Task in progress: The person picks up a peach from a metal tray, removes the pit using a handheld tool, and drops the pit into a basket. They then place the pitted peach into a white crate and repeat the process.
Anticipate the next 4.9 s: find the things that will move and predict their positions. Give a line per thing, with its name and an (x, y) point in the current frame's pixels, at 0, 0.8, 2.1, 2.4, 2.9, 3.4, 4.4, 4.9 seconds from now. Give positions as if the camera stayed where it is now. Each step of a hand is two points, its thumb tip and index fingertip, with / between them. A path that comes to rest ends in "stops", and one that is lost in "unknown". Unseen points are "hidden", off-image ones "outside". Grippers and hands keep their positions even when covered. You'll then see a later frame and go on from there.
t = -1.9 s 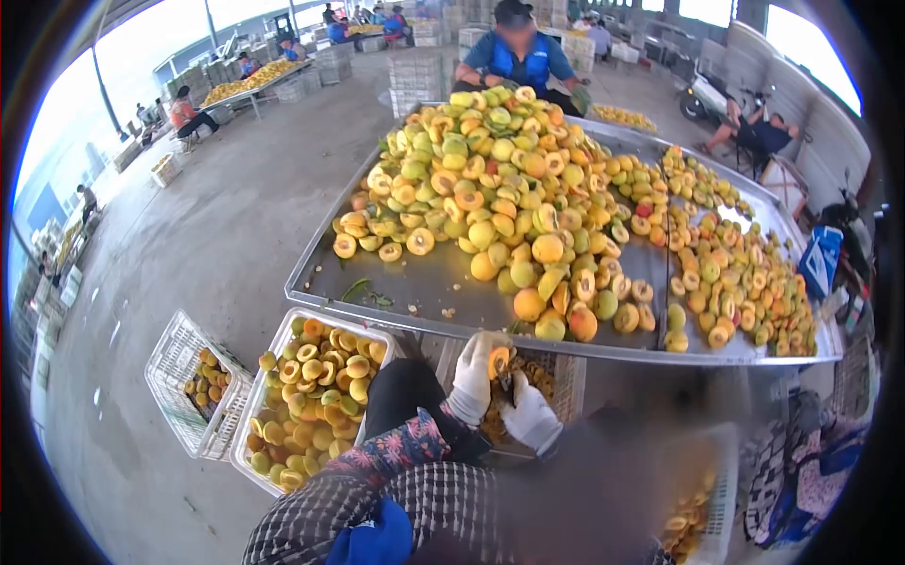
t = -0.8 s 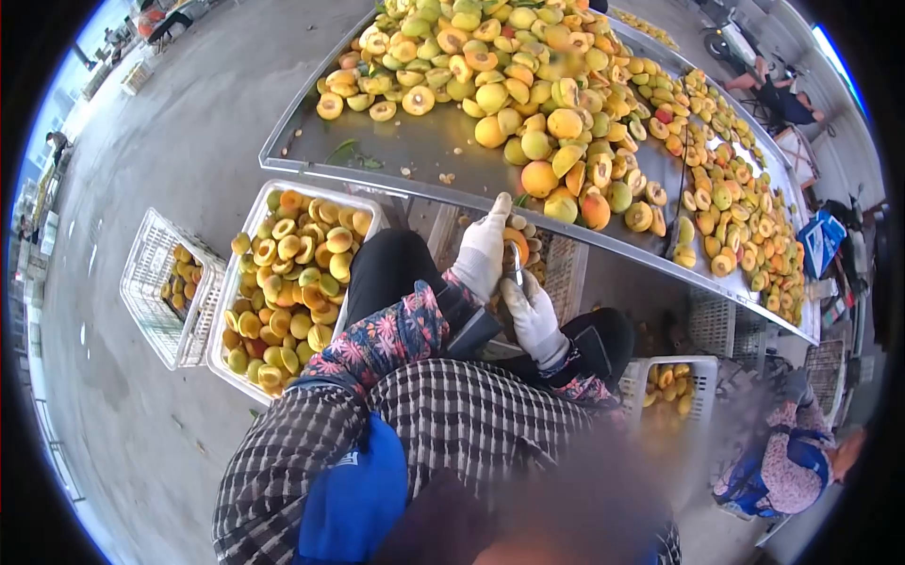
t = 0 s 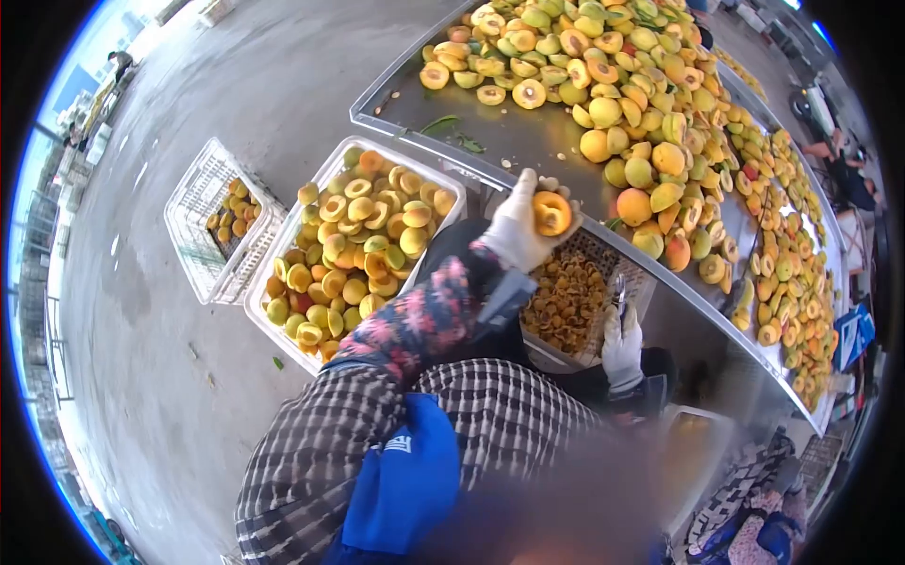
metal pitting tool: (621, 294) (650, 264) hidden (596, 301) (579, 302) (584, 299) (581, 308) (579, 308)
orange peach half: (552, 213) (446, 212) hidden hidden hidden hidden hidden hidden
left hand: (529, 170)/(552, 185) (449, 198)/(462, 185) (354, 164)/(345, 162) (333, 107)/(323, 99) (703, 169)/(711, 130) (622, 128)/(613, 105) (542, 149)/(556, 123) (563, 152)/(554, 135)
right hand: (611, 314)/(613, 303) (622, 282)/(641, 266) (578, 313)/(595, 315) (583, 314)/(599, 317) (573, 319)/(583, 318) (578, 314)/(585, 314) (569, 326)/(583, 330) (567, 325)/(581, 329)

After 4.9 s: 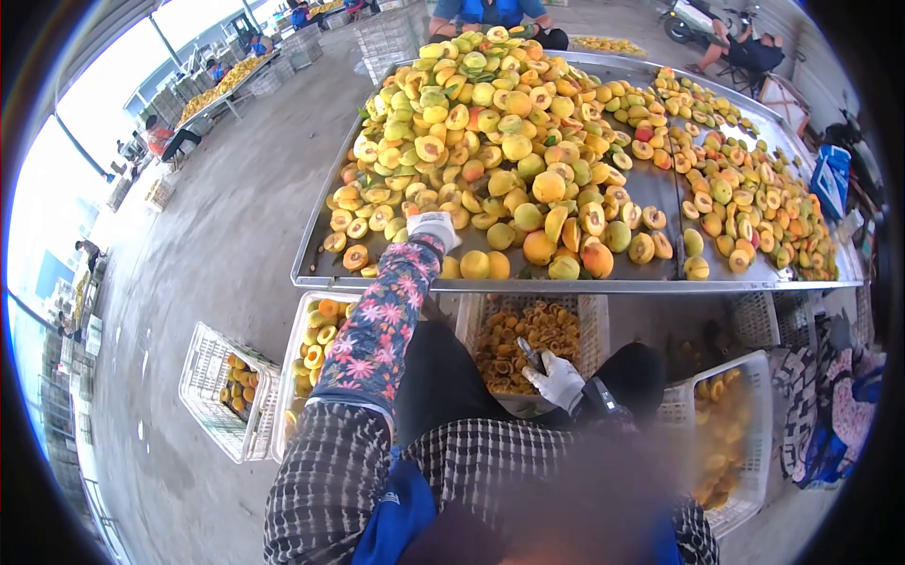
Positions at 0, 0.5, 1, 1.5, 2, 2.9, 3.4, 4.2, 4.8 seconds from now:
metal pitting tool: (530, 353) (546, 339) (583, 324) (551, 307) (546, 294) (538, 323) (564, 334) (553, 347) (512, 290)
yellow peach half: hidden hidden hidden (501, 242) (534, 271) (534, 298) (535, 287) hidden hidden
yellow peach half: hidden hidden hidden (382, 270) (382, 270) (382, 270) (382, 270) (431, 273) (479, 276)
left hand: (456, 236)/(445, 225) (495, 257)/(500, 238) (462, 219)/(455, 206) (493, 236)/(503, 225) (514, 254)/(531, 245) (520, 261)/(538, 279) (517, 254)/(537, 262) (385, 271)/(378, 260) (469, 269)/(473, 245)
right hand: (525, 372)/(543, 369) (536, 354)/(540, 348) (568, 337)/(568, 334) (550, 330)/(555, 313) (545, 339)/(542, 314) (535, 342)/(525, 326) (568, 350)/(564, 349) (553, 365)/(565, 359) (507, 323)/(514, 288)

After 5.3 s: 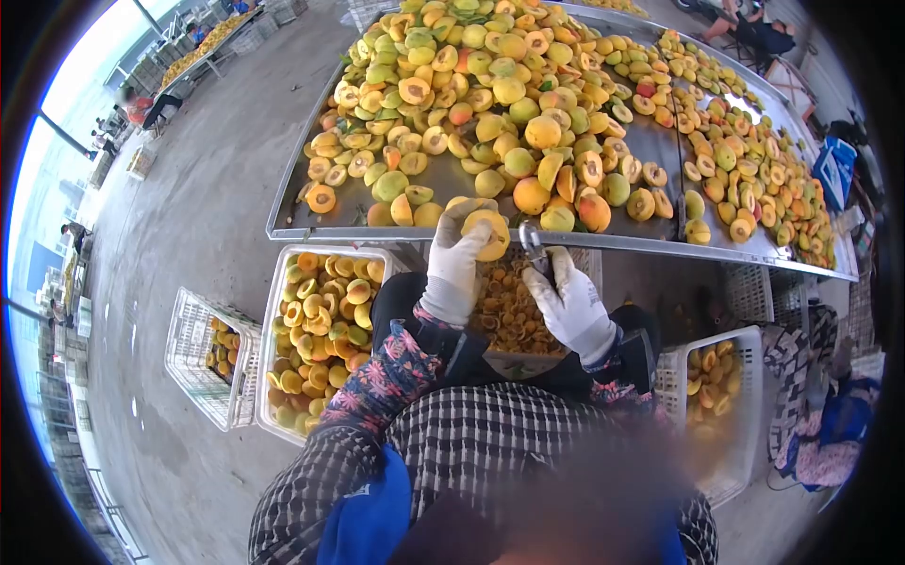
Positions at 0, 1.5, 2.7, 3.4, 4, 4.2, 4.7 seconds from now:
metal pitting tool: (533, 247) (523, 285) (555, 325) (533, 331) (511, 262) (512, 266) (510, 282)
yellow peach half: (486, 234) (512, 268) hidden hidden hidden hidden hidden
orange peach half: (321, 198) (321, 198) (321, 198) (394, 213) (491, 237) (494, 240) (503, 250)
left hand: (480, 223)/(478, 202) (482, 219)/(527, 249) (395, 239)/(393, 241) (345, 183)/(336, 173) (470, 203)/(493, 207) (474, 205)/(495, 211) (495, 209)/(511, 229)
right hand: (533, 279)/(539, 260) (526, 307)/(523, 290) (561, 343)/(563, 316) (537, 349)/(541, 319) (509, 277)/(520, 253) (504, 280)/(518, 260) (508, 295)/(516, 257)

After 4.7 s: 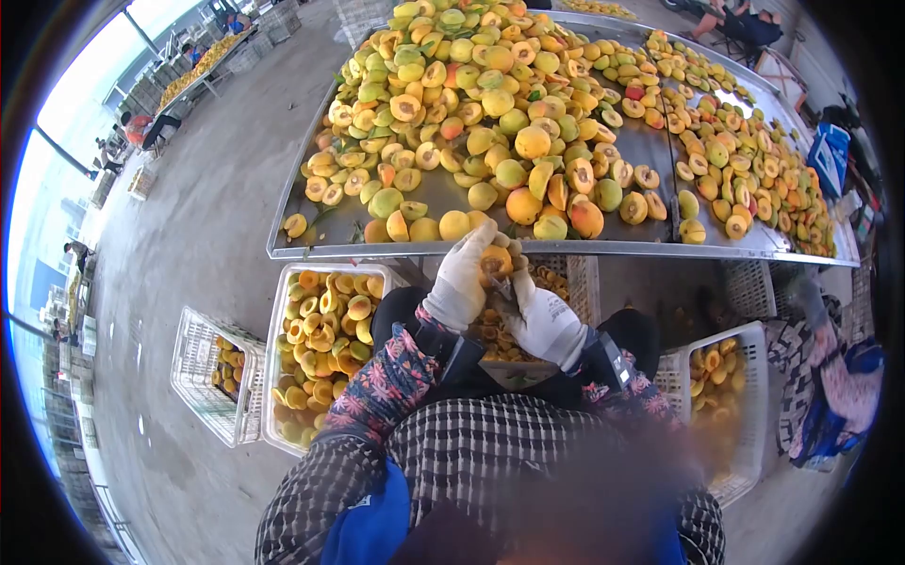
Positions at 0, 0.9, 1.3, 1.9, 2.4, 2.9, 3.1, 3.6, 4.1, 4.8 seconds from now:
metal pitting tool: (503, 292) (532, 287) (561, 303) (534, 310) (495, 274) (509, 294) (515, 286) (507, 302) (524, 305) (525, 326)
orange peach half: (495, 261) (526, 260) (501, 246) hidden hidden hidden hidden hidden hidden hidden
yellow-orange peach half: (376, 232) (376, 232) (376, 232) (403, 234) (434, 237) (494, 267) (498, 266) (500, 278) (481, 269) hidden
left hand: (485, 222)/(502, 240) (512, 222)/(526, 236) (493, 239)/(494, 242) (389, 233)/(374, 213) (407, 214)/(437, 204) (468, 234)/(504, 246) (456, 235)/(502, 236) (485, 234)/(510, 259) (463, 230)/(488, 240) (404, 214)/(392, 203)
right hand: (501, 305)/(508, 268) (530, 303)/(524, 309) (559, 315)/(568, 301) (537, 330)/(549, 317) (496, 301)/(505, 281) (506, 311)/(516, 293) (512, 310)/(517, 295) (501, 323)/(501, 304) (538, 324)/(534, 327) (528, 342)/(538, 329)

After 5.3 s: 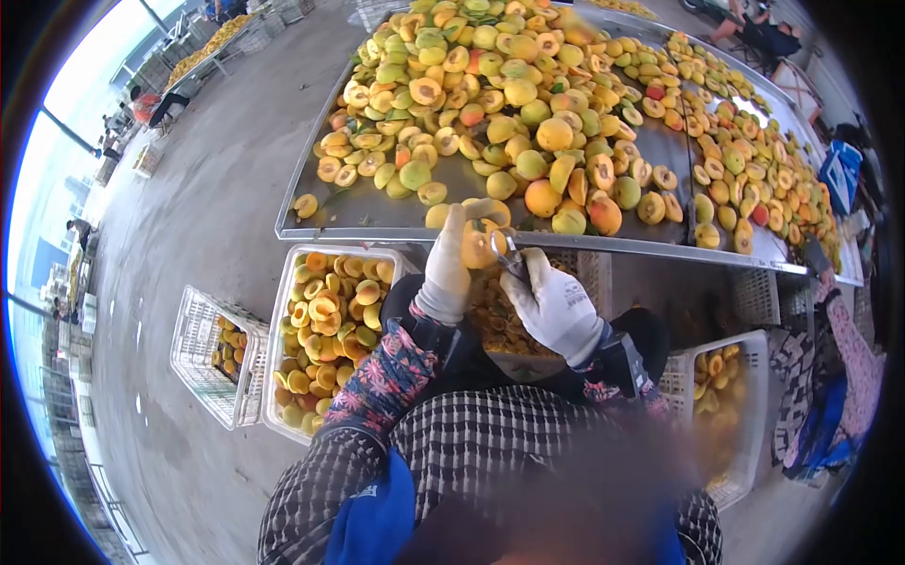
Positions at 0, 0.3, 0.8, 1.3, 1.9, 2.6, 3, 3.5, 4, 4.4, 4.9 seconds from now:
metal pitting tool: (511, 258) (519, 275) (530, 288) (531, 297) (530, 298) (552, 314) (536, 311) (534, 316) (535, 320) (548, 334) (549, 319)
yellow peach half: (478, 246) (511, 252) (517, 264) (525, 270) (519, 268) hidden hidden hidden hidden hidden hidden
yellow peach half: (473, 214) (473, 214) (473, 214) (473, 214) (473, 214) (473, 214) (473, 214) (473, 214) (473, 214) (473, 214) (465, 191)
left hand: (456, 208)/(484, 205) (477, 220)/(511, 218) (485, 233)/(518, 233) (519, 224)/(538, 255) (499, 223)/(519, 240) (301, 321)/(301, 327) (315, 315)/(291, 302) (282, 357)/(268, 350) (290, 361)/(280, 361) (369, 215)/(366, 205) (457, 171)/(463, 161)
right hand: (508, 284)/(520, 267) (511, 294)/(526, 281) (526, 307)/(540, 277) (522, 315)/(528, 302) (543, 297)/(525, 321) (551, 326)/(548, 331) (536, 321)/(535, 326) (532, 325)/(532, 333) (531, 331)/(536, 338) (545, 344)/(546, 325) (550, 334)/(552, 307)

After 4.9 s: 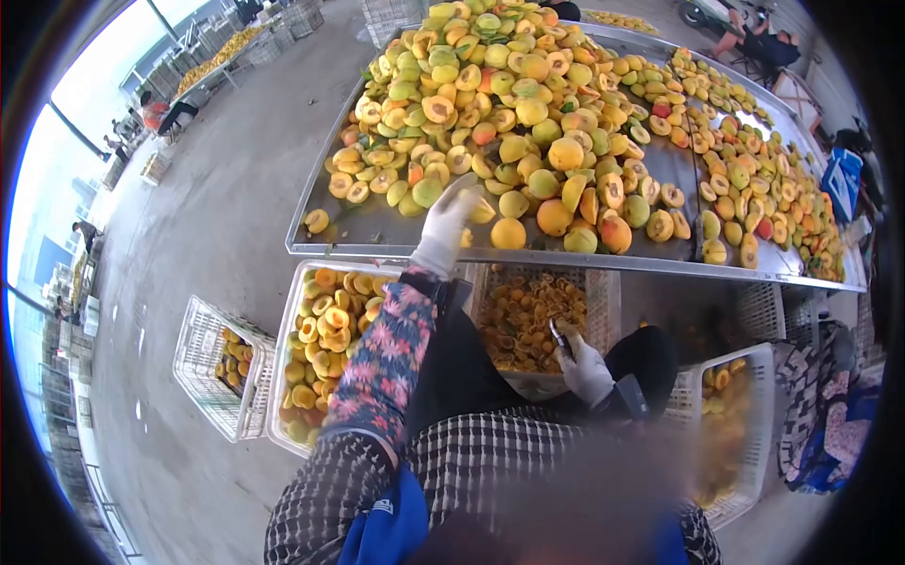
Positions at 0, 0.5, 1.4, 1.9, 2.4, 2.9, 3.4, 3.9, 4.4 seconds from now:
metal pitting tool: (560, 338) (538, 283) (536, 321) (546, 302) (576, 314) (563, 320) (549, 281) (531, 286) (534, 296)
yellow peach half: (479, 210) (509, 261) (523, 296) (535, 287) (492, 273) hidden hidden hidden hidden
yellow peach half: (453, 236) (453, 236) (453, 236) (453, 236) (453, 236) (459, 228) (493, 244) (510, 264) (510, 275)
left hand: (473, 190)/(477, 180) (474, 221)/(514, 228) (506, 241)/(534, 278) (514, 239)/(541, 263) (485, 239)/(497, 251) (469, 234)/(452, 215) (464, 205)/(507, 215) (480, 218)/(530, 236) (480, 227)/(523, 242)
right hand: (561, 353)/(563, 326) (538, 298)/(547, 275) (534, 339)/(539, 317) (553, 314)/(537, 332) (577, 329)/(575, 336) (562, 338)/(566, 341) (549, 321)/(547, 299) (531, 310)/(540, 299) (531, 316)/(540, 293)

